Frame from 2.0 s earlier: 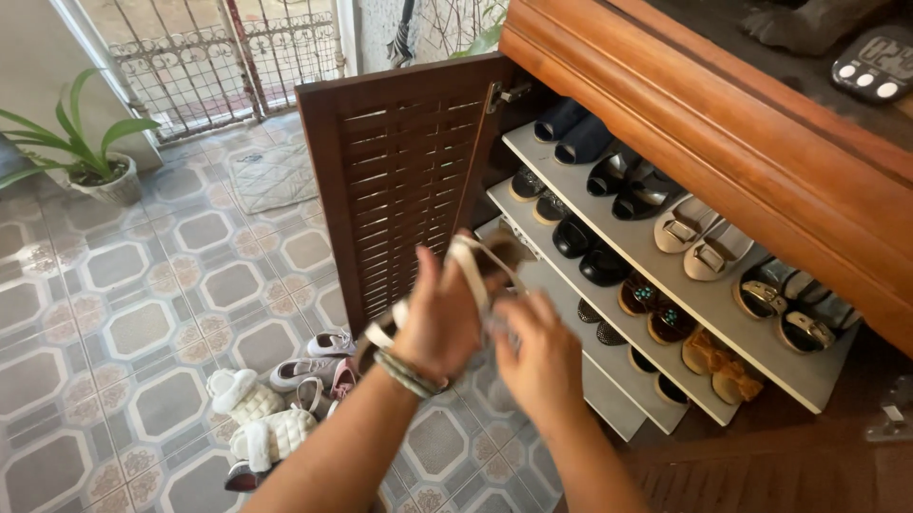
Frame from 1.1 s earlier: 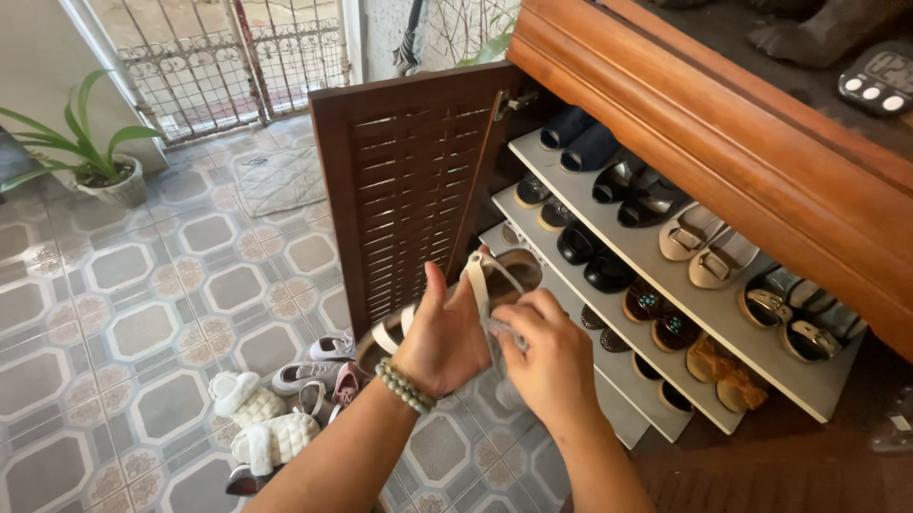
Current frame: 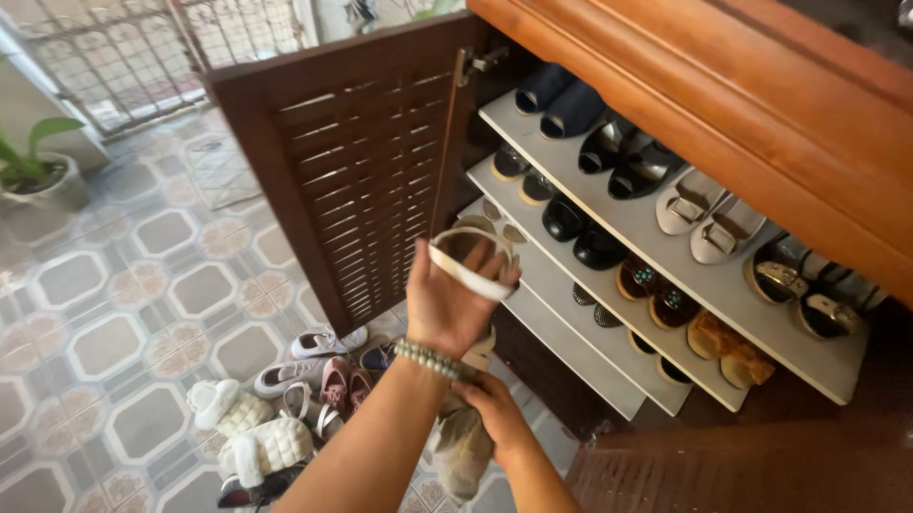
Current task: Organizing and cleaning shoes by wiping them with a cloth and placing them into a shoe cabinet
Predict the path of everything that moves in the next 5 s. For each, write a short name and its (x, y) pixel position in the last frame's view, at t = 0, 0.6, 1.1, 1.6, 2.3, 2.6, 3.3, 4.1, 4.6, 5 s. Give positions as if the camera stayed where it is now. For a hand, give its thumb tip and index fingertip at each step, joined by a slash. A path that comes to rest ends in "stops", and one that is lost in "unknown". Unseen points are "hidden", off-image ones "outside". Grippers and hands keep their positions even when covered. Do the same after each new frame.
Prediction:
white strappy sandal with brown sole: (468, 299) (501, 311) (537, 279) (539, 268) (548, 265) stops
white strappy sandal with brown sole: (311, 412) (311, 412) (311, 412) (311, 412) (311, 412) (311, 412) (311, 412) (312, 405) (377, 355) (449, 303)
grey cleaning cloth: (461, 445) (482, 393) (521, 334) (524, 322) (539, 314) (492, 365) (333, 452) (348, 446) (420, 448) (499, 425)
left hand: (415, 241)/(470, 224) (472, 353)/(467, 330) (513, 310)/(512, 291) (527, 288)/(525, 273) (541, 286)/(535, 262) (452, 350)/(446, 341) (306, 451)/(299, 443) (334, 464)/(330, 459) (357, 394)/(374, 372) (459, 370)/(436, 322)
right hand: (455, 386)/(446, 380) (499, 356)/(486, 353) (534, 310)/(521, 306) (527, 299)/(538, 285) (545, 293)/(560, 276) (496, 341)/(510, 336) (321, 431)/(327, 417) (348, 417)/(356, 413) (439, 401)/(430, 404) (533, 431)/(534, 406)

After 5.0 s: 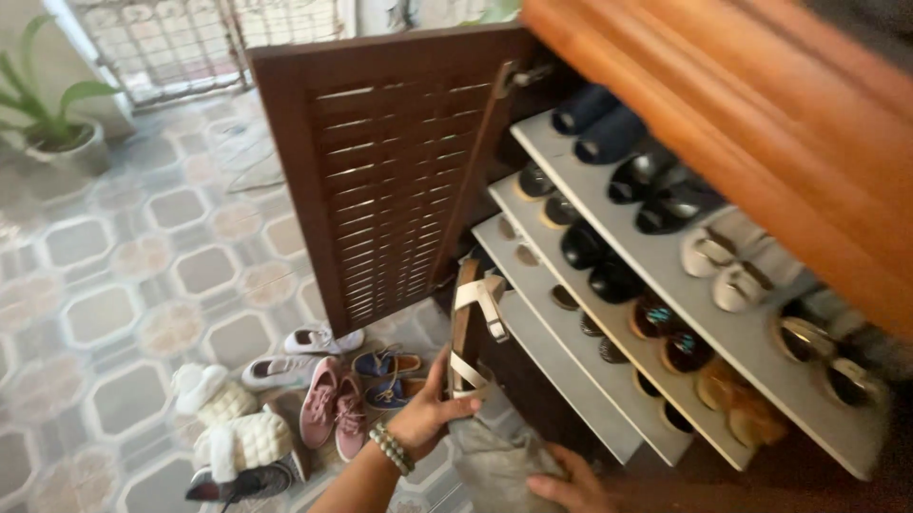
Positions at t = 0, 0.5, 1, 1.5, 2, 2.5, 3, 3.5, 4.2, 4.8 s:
white strappy sandal with brown sole: (472, 331) (572, 329) (564, 325) (559, 341) (551, 345) (549, 350) (531, 344) (517, 334) (524, 333) (532, 344)
grey cleaning cloth: (502, 463) (541, 401) (545, 428) (542, 424) (533, 431) (539, 434) (536, 433) (549, 439) (531, 405) (528, 413)
left hand: (476, 403)/(454, 347) (538, 432)/(530, 335) (523, 431)/(532, 335) (509, 430)/(530, 343) (497, 426)/(523, 347) (522, 431)/(522, 339) (498, 410)/(518, 326) (477, 388)/(510, 319) (487, 373)/(504, 366) (483, 389)/(502, 380)
right hand: (538, 475)/(541, 448) (561, 417)/(557, 381) (538, 382)/(557, 359) (550, 373)/(567, 349) (544, 379)/(556, 350) (542, 392)/(556, 359) (559, 430)/(535, 391) (581, 433)/(557, 394) (558, 405)/(561, 365) (550, 416)/(548, 383)

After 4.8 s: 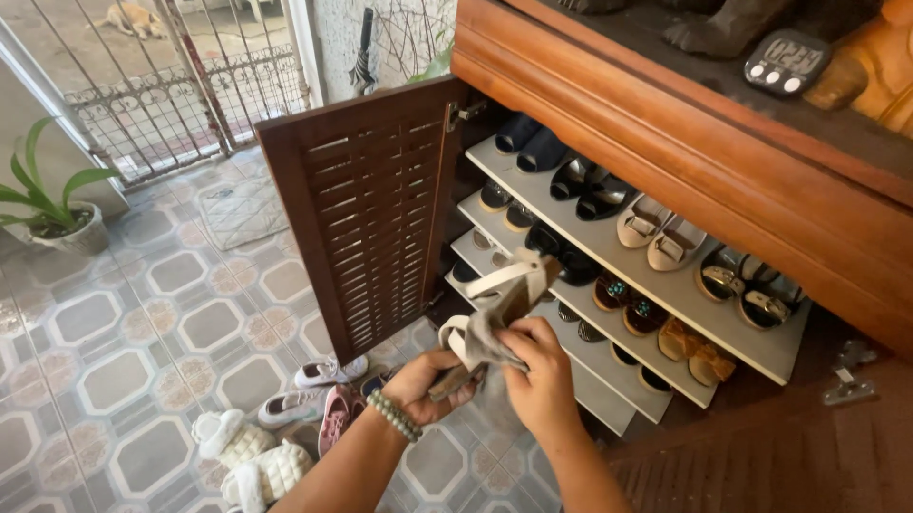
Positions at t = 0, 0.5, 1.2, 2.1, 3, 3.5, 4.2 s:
white strappy sandal with brown sole: (495, 316) (486, 312) (480, 311) (475, 295) (459, 294) (466, 332) (484, 332)
grey cleaning cloth: (492, 359) (483, 371) (505, 324) (497, 335) (458, 438) (447, 451) (460, 404)
left hand: (462, 357)/(478, 351) (451, 342)/(467, 336) (447, 342)/(466, 338) (447, 333)/(468, 326) (439, 327)/(451, 322) (451, 353)/(443, 325) (466, 367)/(459, 348)
right hand: (510, 359)/(503, 334) (508, 373)/(481, 343) (522, 323)/(506, 291) (525, 354)/(506, 323) (466, 404)/(458, 392) (453, 398)/(451, 404) (479, 368)/(474, 367)

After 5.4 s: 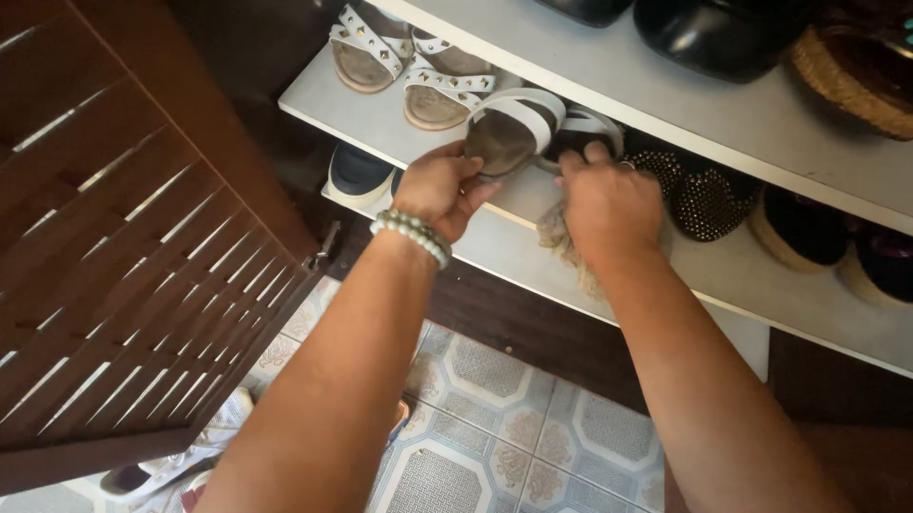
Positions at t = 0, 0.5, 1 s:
white strappy sandal with brown sole: (511, 131) (503, 131) (532, 90)
left hand: (476, 157)/(487, 141) (466, 180)/(465, 149) (508, 127)/(509, 110)

